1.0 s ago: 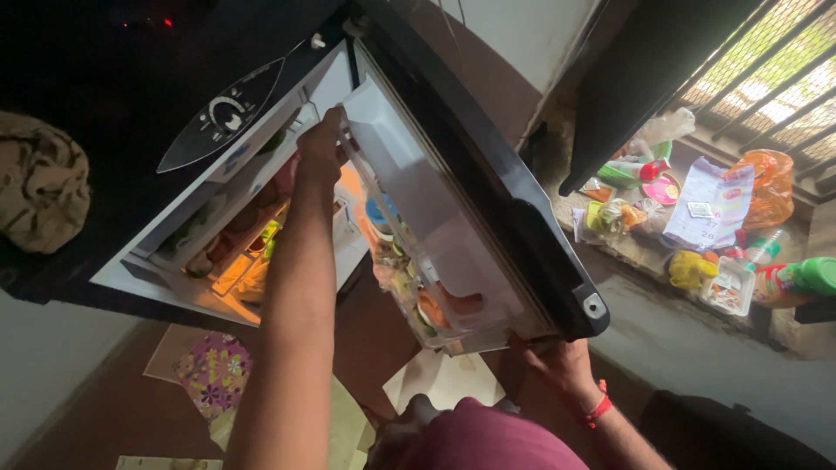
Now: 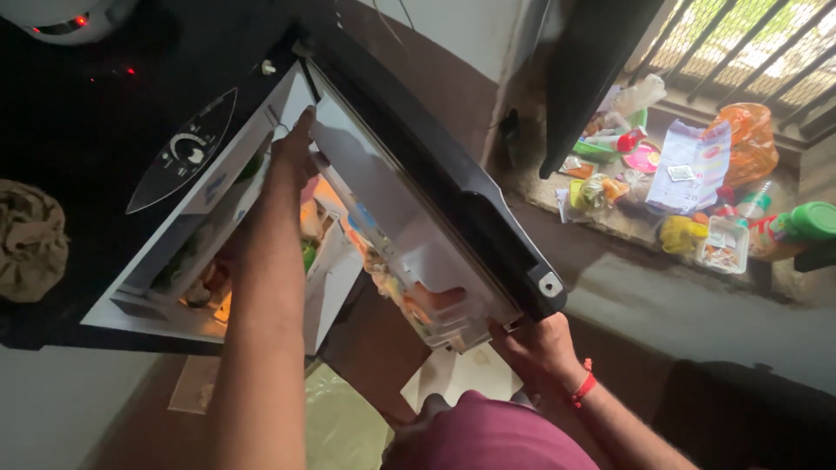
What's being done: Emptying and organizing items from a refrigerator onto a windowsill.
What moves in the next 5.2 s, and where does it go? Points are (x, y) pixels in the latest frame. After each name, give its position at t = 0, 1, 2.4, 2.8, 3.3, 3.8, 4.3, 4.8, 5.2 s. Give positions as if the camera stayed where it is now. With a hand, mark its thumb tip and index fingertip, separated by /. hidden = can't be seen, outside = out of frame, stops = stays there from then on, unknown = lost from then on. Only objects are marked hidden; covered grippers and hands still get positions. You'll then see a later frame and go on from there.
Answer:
black refrigerator door: (425, 202) (432, 222) (430, 225) (439, 222) (444, 224) (464, 222) stops
clear plastic door shelf rail: (371, 238) (374, 256) (384, 272) (381, 265) (381, 261) (397, 257) (409, 246) (414, 243) (407, 242)
left hand: (310, 110)/(315, 131) (403, 242)/(411, 263) (463, 317)/(458, 313) (453, 316)/(426, 299) (461, 323)/(426, 290) (487, 326)/(447, 293) (490, 335)/(451, 294) (488, 345)/(466, 305) (480, 328)/(457, 292)
right hand: (492, 325)/(501, 290) (501, 341)/(513, 318) (489, 347)/(502, 320) (495, 342)/(502, 325) (531, 306)/(511, 296) (518, 337)/(522, 308) (516, 337)/(519, 300) (515, 346)/(516, 288) (514, 342)/(512, 300)

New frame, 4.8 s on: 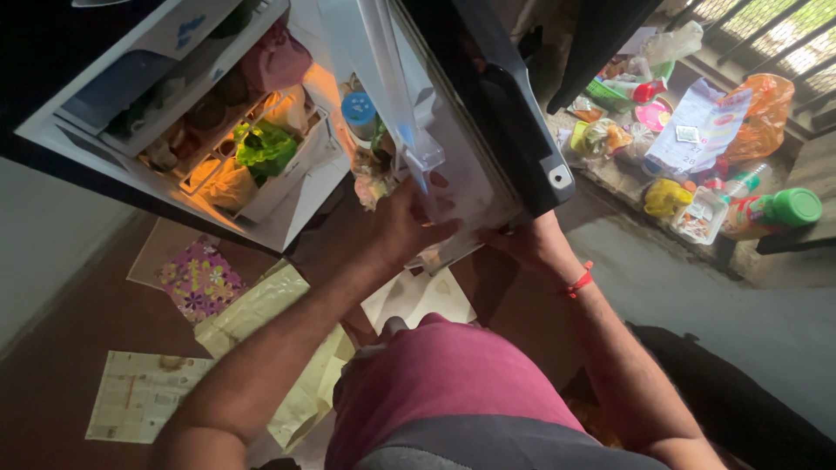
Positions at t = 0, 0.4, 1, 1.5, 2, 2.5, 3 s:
black refrigerator door: (457, 99) (455, 100) (451, 101) (448, 107) (455, 88) (451, 94) (423, 113)
clear plastic door shelf rail: (402, 107) (396, 110) (369, 127) (362, 134) (336, 127) (316, 170) (259, 232)
left hand: (457, 227)/(442, 186) (452, 213)/(437, 177) (431, 196)/(434, 189) (416, 173)/(434, 181) (405, 195)/(421, 209) (406, 306)/(406, 290) (395, 343)/(387, 304)
right hand: (482, 236)/(496, 179) (482, 231)/(490, 192) (480, 229)/(486, 196) (477, 228)/(494, 180) (487, 224)/(492, 206) (475, 228)/(483, 208) (445, 254)/(454, 235)

